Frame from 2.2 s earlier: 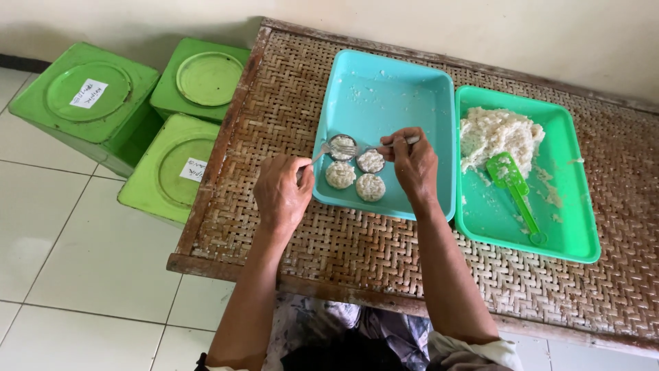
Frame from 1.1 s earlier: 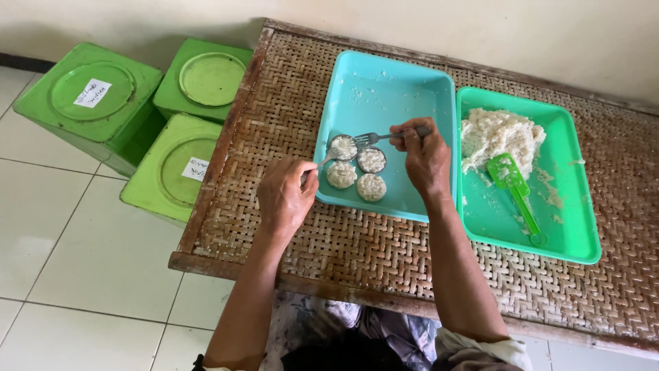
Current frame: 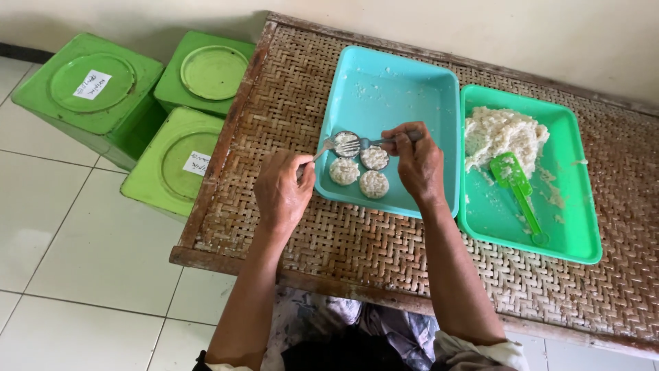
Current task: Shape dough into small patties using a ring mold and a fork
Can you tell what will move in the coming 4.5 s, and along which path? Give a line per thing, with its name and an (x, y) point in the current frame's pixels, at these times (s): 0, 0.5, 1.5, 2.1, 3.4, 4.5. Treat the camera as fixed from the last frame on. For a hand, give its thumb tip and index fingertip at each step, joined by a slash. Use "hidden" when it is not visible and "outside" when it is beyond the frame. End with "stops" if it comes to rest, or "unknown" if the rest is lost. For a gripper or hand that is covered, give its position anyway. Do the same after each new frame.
metal fork: (319, 154) (322, 156) (351, 165) (355, 164) (355, 172) (344, 162)
metal fork: (381, 141) (390, 136) (411, 156) (419, 152) (423, 156) (408, 155)
left hand: (307, 163)/(307, 160) (314, 166)/(311, 161) (342, 172)/(341, 171) (348, 173)/(346, 169) (344, 177)/(343, 176) (335, 171)/(334, 169)
right hand: (402, 137)/(390, 138) (413, 128)/(404, 132) (435, 150)/(423, 151) (441, 148)/(432, 149) (444, 157)/(432, 157) (431, 150)/(421, 153)

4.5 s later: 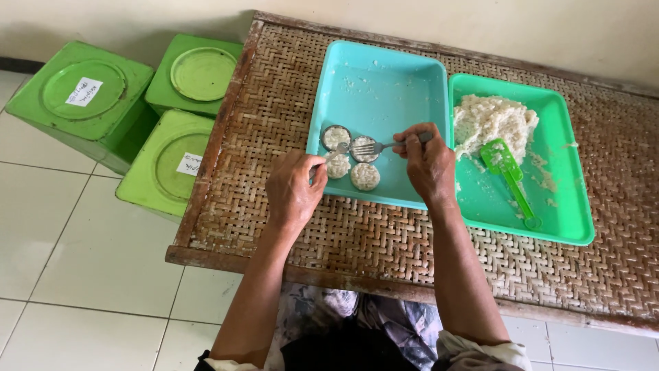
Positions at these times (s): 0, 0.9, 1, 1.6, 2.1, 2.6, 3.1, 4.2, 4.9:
metal fork: (329, 155) (344, 156) (344, 156) (348, 144) (355, 134) (357, 127) (304, 99) (322, 111) (324, 109)
metal fork: (392, 144) (406, 138) (405, 139) (387, 136) (335, 140) (334, 129) (274, 100) (294, 107) (294, 106)
dark ring mold: (337, 138) (337, 138) (337, 138) (337, 138) (337, 138) (337, 138) (337, 138) (333, 133) (338, 106)
left hand: (321, 164)/(319, 162) (336, 164)/(335, 161) (336, 163)/(334, 160) (323, 163)/(327, 155) (331, 150)/(334, 154) (336, 137)/(336, 147) (296, 115)/(296, 122) (312, 126)/(311, 131) (311, 125)/(311, 130)
right hand: (414, 137)/(405, 141) (425, 134)/(417, 136) (423, 133)/(414, 134) (387, 158)/(376, 159) (341, 166)/(333, 163) (341, 149)/(333, 152) (362, 114)/(346, 102) (331, 120)/(344, 121) (352, 99)/(347, 97)

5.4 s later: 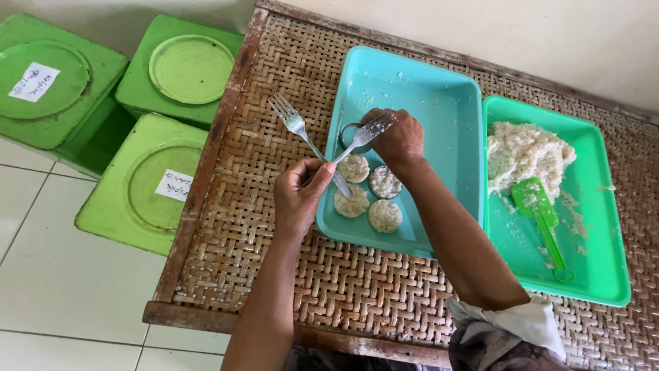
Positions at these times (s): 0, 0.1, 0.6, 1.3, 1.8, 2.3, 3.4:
metal fork: (347, 150) (347, 150) (347, 150) (348, 159) (348, 201) (355, 203) (357, 203)
metal fork: (311, 142) (310, 143) (310, 144) (310, 154) (314, 197) (321, 200) (322, 198)
dark ring mold: (355, 137) (353, 137) (354, 138) (353, 177) stops
dark ring mold: (385, 182) (385, 182) (385, 182) (385, 182) (385, 182) (374, 216) (375, 218)
light blue plastic tray: (406, 149) (406, 149) (406, 149) (404, 161) (400, 191) stops
left hand: (330, 170)/(328, 173) (329, 170)/(328, 172) (330, 171)/(327, 173) (331, 179)/(329, 181) (336, 220)/(331, 218) (341, 223)/(336, 223) (342, 223)/(336, 220)
right hand: (372, 126)/(360, 126) (374, 126)/(360, 126) (373, 128)/(358, 124) (383, 262)/(383, 253) (396, 226)/(388, 215) (386, 204)/(378, 198) (389, 206)/(381, 200)

